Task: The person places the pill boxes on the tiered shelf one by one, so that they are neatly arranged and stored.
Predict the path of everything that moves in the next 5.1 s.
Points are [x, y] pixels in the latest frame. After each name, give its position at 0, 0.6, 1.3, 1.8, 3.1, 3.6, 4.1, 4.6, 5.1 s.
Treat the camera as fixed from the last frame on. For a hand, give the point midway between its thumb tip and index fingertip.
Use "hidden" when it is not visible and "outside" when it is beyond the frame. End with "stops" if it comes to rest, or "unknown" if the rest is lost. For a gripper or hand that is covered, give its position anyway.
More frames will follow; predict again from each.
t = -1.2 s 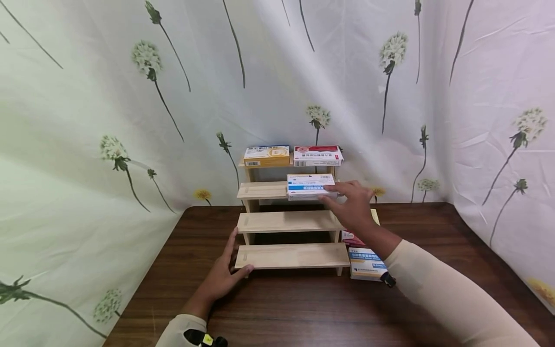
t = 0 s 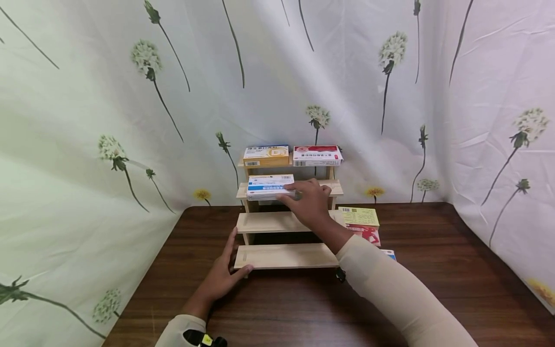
right hand: [270, 192] [262, 190] [261, 191] [263, 189] [289, 197] [304, 201] [320, 205] [337, 211] [352, 221]

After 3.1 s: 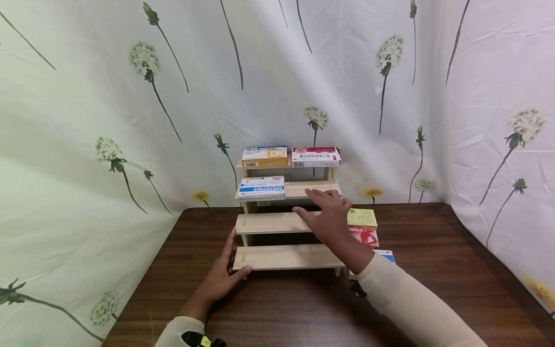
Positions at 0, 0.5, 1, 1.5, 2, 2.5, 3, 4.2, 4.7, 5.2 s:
blue, white and orange pill box: [385, 255] [385, 255] [385, 255] [385, 255] [385, 255] [385, 255] [385, 255] [373, 264] stops
right hand: [288, 198] [303, 201] [318, 206] [336, 212] [351, 221] [359, 234] [368, 242] [373, 265] [374, 269] [375, 269]

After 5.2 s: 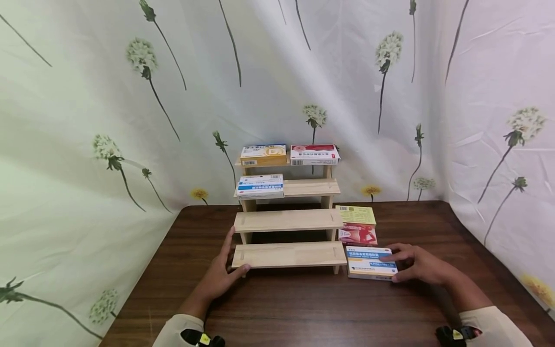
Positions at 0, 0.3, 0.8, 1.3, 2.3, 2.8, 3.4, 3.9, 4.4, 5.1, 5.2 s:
blue, white and orange pill box: [371, 263] [372, 263] [374, 262] [376, 258] [381, 243] [379, 237] [376, 224] [372, 206] [359, 194] [338, 186] [335, 185]
right hand: [373, 268] [375, 267] [377, 266] [381, 263] [386, 250] [385, 243] [384, 229] [379, 210] [366, 196] [344, 188] [341, 188]

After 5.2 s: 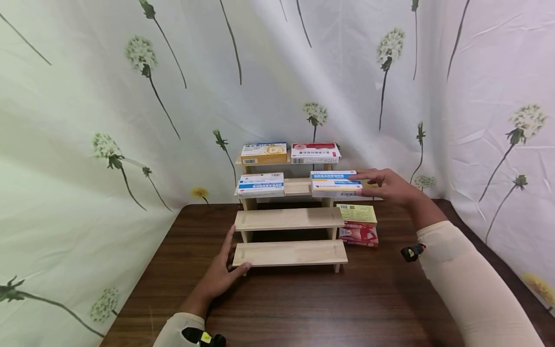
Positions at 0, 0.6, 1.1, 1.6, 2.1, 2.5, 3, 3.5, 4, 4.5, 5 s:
blue, white and orange pill box: [336, 183] [323, 183] [317, 183] stops
right hand: [342, 186] [328, 185] [322, 185] [319, 185] [316, 184] [318, 183] [318, 184] [322, 182] [332, 185] [343, 193] [352, 204]

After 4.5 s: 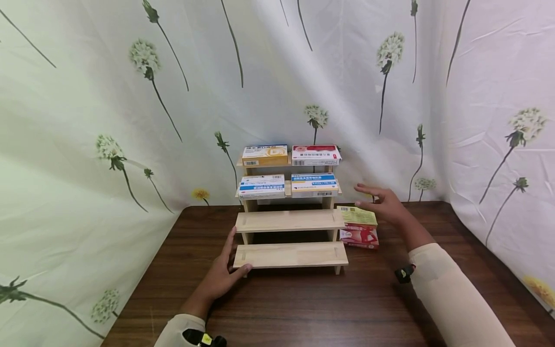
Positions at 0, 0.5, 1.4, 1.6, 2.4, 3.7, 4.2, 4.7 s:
right hand: [344, 195] [353, 206] [361, 220] [362, 223] [362, 234] [360, 237] stops

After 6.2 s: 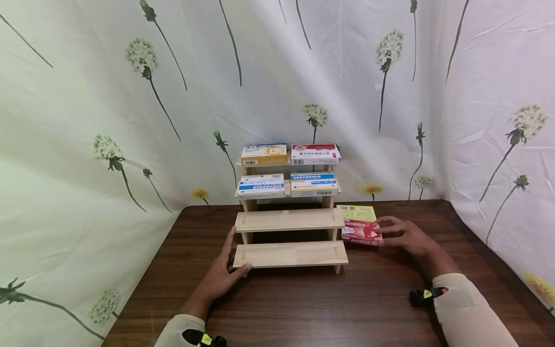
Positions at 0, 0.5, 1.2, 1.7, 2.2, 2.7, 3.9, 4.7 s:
red pill box: [362, 232] [365, 226] [372, 218] [374, 216] [372, 214] [360, 214] [321, 220] [297, 221]
right hand: [364, 237] [370, 230] [376, 224] [379, 220] [379, 219] [368, 219] [329, 225] [302, 226]

